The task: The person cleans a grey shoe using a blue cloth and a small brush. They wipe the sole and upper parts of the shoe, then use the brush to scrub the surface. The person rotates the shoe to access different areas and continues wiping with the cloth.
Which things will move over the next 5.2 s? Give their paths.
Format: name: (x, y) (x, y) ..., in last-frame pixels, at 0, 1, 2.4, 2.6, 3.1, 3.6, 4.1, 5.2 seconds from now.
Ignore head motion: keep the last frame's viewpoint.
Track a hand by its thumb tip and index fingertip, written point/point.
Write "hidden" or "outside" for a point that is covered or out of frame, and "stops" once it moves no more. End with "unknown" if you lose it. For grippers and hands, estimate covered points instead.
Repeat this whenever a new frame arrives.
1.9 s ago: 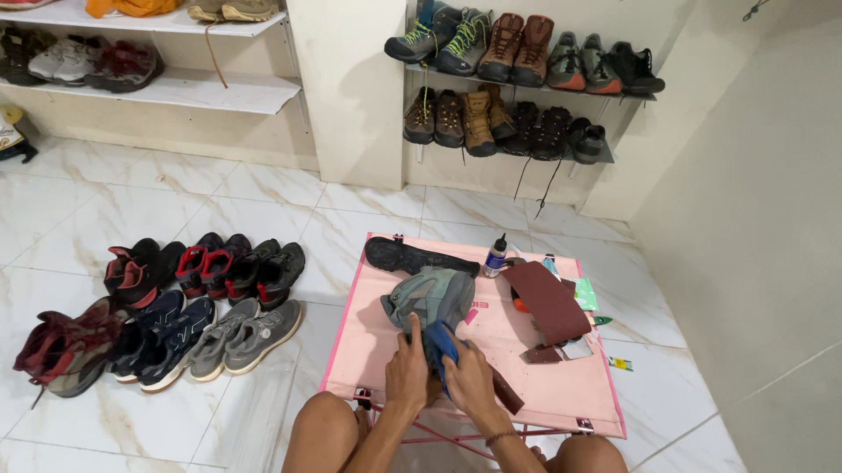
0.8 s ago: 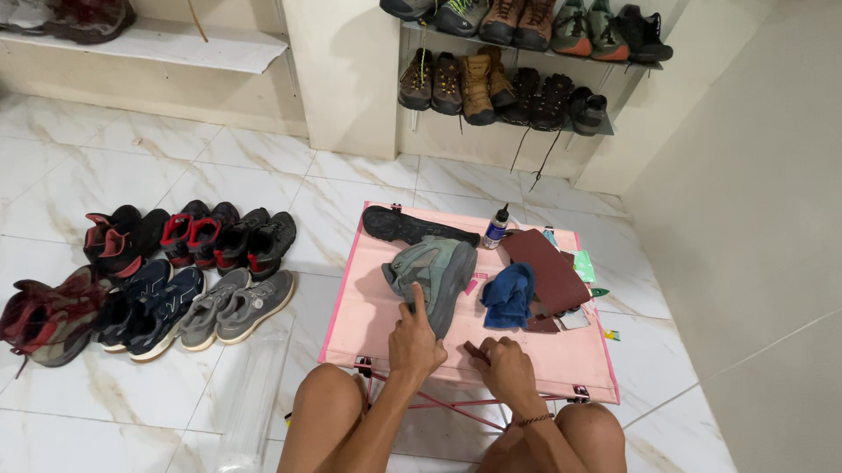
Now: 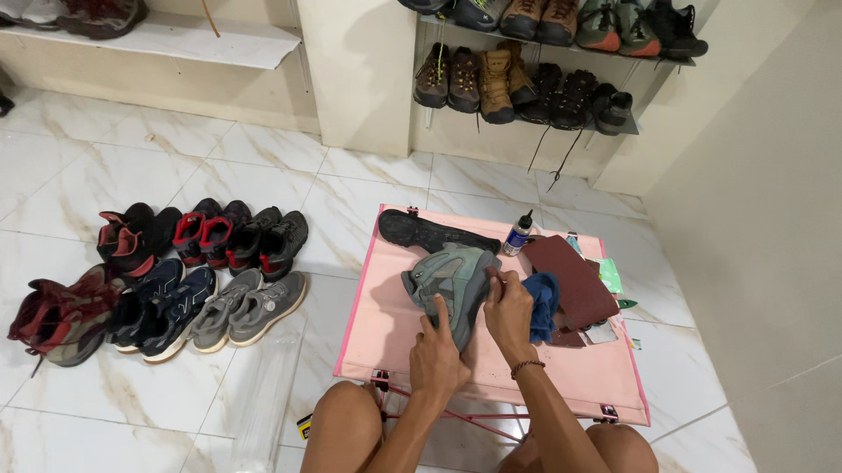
small folded piece of red-brown sandpaper: (493, 277) (491, 266) (492, 270) (480, 303) (478, 292) (473, 307) (467, 327) (475, 342)
left hand: (466, 348)/(438, 296) (459, 363)/(434, 298) (457, 363)/(436, 300) (465, 351)/(436, 298) (466, 355)/(437, 298) (465, 359)/(437, 299) (462, 358)/(436, 298) (463, 348)/(438, 300)
right hand: (495, 278)/(497, 277) (495, 273)/(494, 277) (495, 276)/(491, 277) (482, 298)/(482, 301) (484, 297)/(484, 303) (481, 302)/(482, 314) (471, 329)/(476, 340) (479, 342)/(479, 342)

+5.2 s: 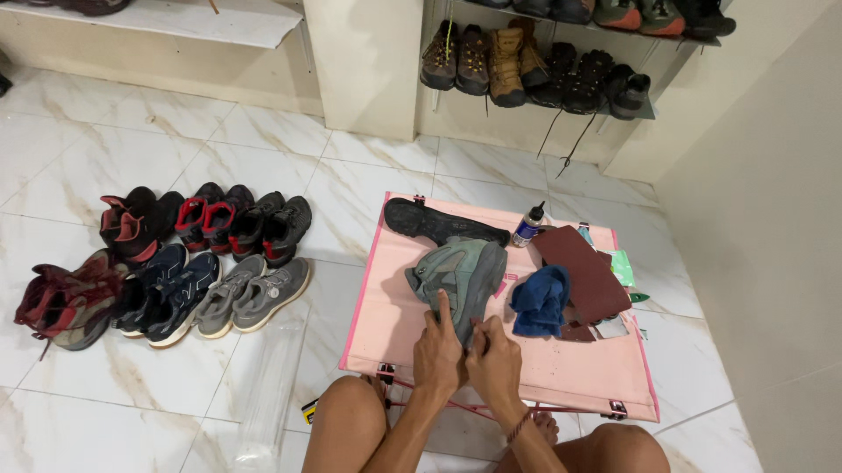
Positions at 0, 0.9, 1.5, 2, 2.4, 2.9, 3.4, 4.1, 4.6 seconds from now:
grey-green hiking shoe: (458, 279) (457, 277) (458, 279) (462, 274) (458, 259) (451, 262) (453, 265) (464, 278) (494, 285)
small folded piece of red-brown sandpaper: (478, 334) (474, 324) (479, 312) (478, 313) (472, 300) (462, 306) (462, 305) (532, 319) (524, 313)
left hand: (466, 340)/(441, 291) (461, 340)/(440, 290) (463, 344)/(440, 291) (475, 338)/(443, 284) (463, 323)/(437, 273) (469, 323)/(431, 281) (466, 328)/(433, 281) (481, 328)/(435, 277) (491, 308)/(488, 306)
right hand: (482, 334)/(482, 335) (475, 319)/(473, 323) (477, 312)/(476, 312) (479, 305)/(479, 307) (470, 298)/(471, 299) (460, 309)/(462, 310) (464, 306)/(465, 307) (538, 318)/(534, 315) (529, 303)/(519, 297)

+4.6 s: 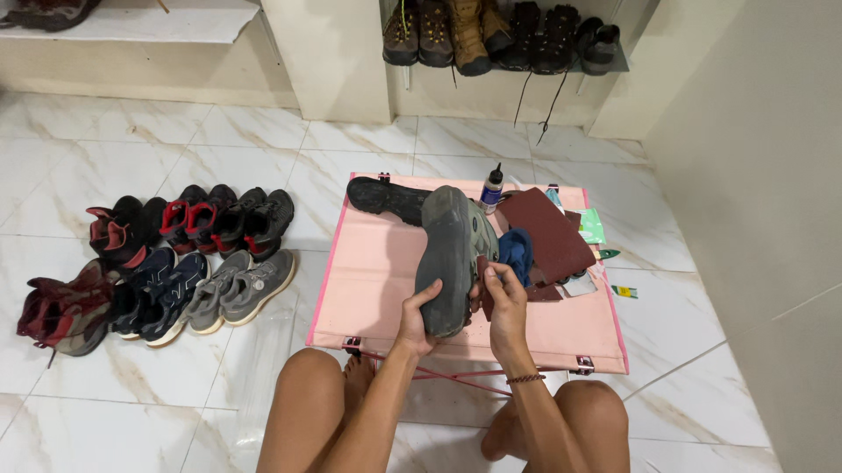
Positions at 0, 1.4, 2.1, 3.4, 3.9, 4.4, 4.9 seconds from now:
grey-green hiking shoe: (454, 258) (440, 254) (443, 264) (438, 286) (439, 280) (445, 277) (443, 270)
small folded piece of red-brown sandpaper: (485, 282) (465, 250) (455, 298) (453, 249) (458, 244) (511, 277) (476, 275)
left hand: (450, 280)/(451, 279) (440, 258)/(447, 267) (434, 276)/(437, 280) (432, 295)/(446, 299) (429, 295)/(444, 301) (416, 291)/(411, 272) (449, 300)/(418, 254)
right hand: (489, 272)/(481, 267) (463, 252)/(470, 256) (451, 298)/(456, 304) (452, 243)/(460, 254) (458, 243)/(465, 252) (521, 258)/(499, 264) (474, 267)/(474, 264)

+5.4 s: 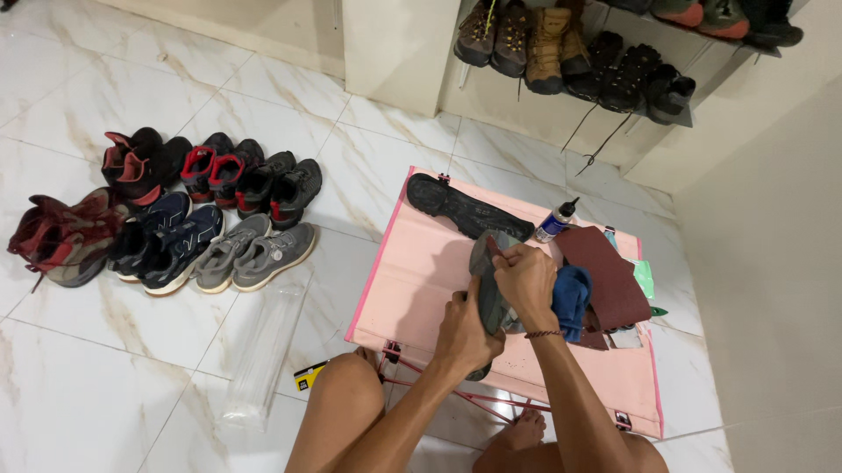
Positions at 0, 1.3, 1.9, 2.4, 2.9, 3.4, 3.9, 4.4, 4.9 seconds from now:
grey-green hiking shoe: (489, 294) (489, 287) (491, 292) (492, 285) (499, 290) (503, 290) (500, 294) (496, 290) (505, 285)
small folded piece of red-brown sandpaper: (496, 251) (506, 252) (500, 242) (505, 264) (513, 256) (512, 235) (505, 249) (506, 248) (545, 253)
right hand: (494, 261)/(500, 258) (503, 253)/(512, 270) (501, 249)/(511, 266) (506, 272)/(511, 274) (517, 256)/(524, 257) (516, 239)/(523, 247) (512, 251)/(518, 265) (505, 257)/(512, 258) (549, 247)/(544, 246)

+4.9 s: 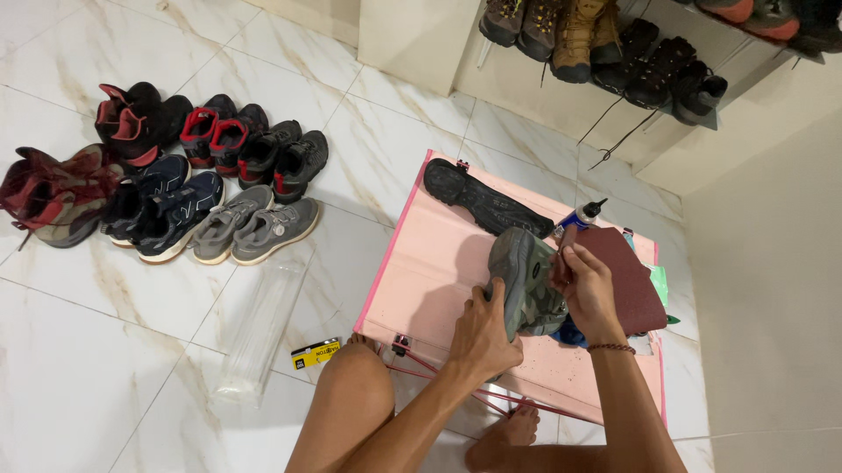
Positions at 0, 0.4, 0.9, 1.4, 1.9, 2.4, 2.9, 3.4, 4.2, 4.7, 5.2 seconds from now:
small folded piece of red-brown sandpaper: (564, 255) (559, 255) (562, 252) (535, 232) (528, 229) (530, 229) hidden hidden hidden hidden hidden
right hand: (569, 249)/(563, 247) (570, 244)/(561, 235) (576, 237)/(563, 237) (528, 232)/(538, 242) (529, 231)/(533, 248) (531, 223)/(541, 251) (524, 229)/(533, 253) (516, 223)/(521, 242) (518, 216)/(525, 237) (516, 228)/(518, 245) (515, 234)/(520, 249)

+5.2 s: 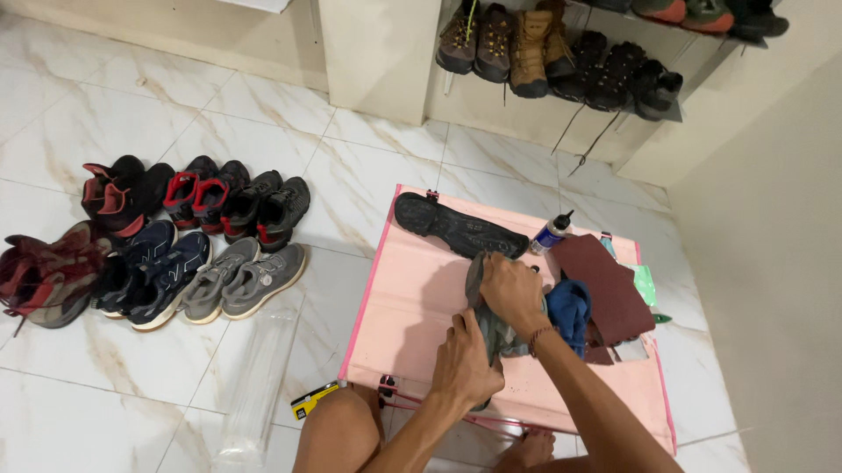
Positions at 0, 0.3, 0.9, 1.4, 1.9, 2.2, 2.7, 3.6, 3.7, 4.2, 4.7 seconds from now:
grey-green hiking shoe: (493, 318) (503, 313) (490, 323) (514, 286) (524, 280) (520, 281) (503, 283) (498, 280) (493, 282) (492, 304) (490, 304)
small folded piece of red-brown sandpaper: hidden (514, 252) (536, 299) (575, 306) (565, 311) (562, 302) (557, 302) (533, 296) (519, 302) (515, 306) (515, 318)
left hand: (497, 364)/(473, 316) (501, 365)/(475, 315) (483, 264)/(459, 277) (518, 268)/(487, 243) (525, 281)/(501, 210) (523, 288)/(501, 216) (501, 295)/(476, 216) (506, 295)/(474, 231) (505, 296)/(467, 231) (509, 334)/(461, 240) (510, 338)/(464, 242)
right hand: (490, 257)/(498, 271) (518, 235)/(517, 261) (543, 287)/(529, 296) (582, 282)/(566, 301) (571, 287)/(554, 308) (570, 283)/(552, 300) (562, 280)/(547, 296) (537, 275)/(524, 295) (525, 283)/(534, 308) (521, 283)/(525, 309) (513, 294)/(522, 315)

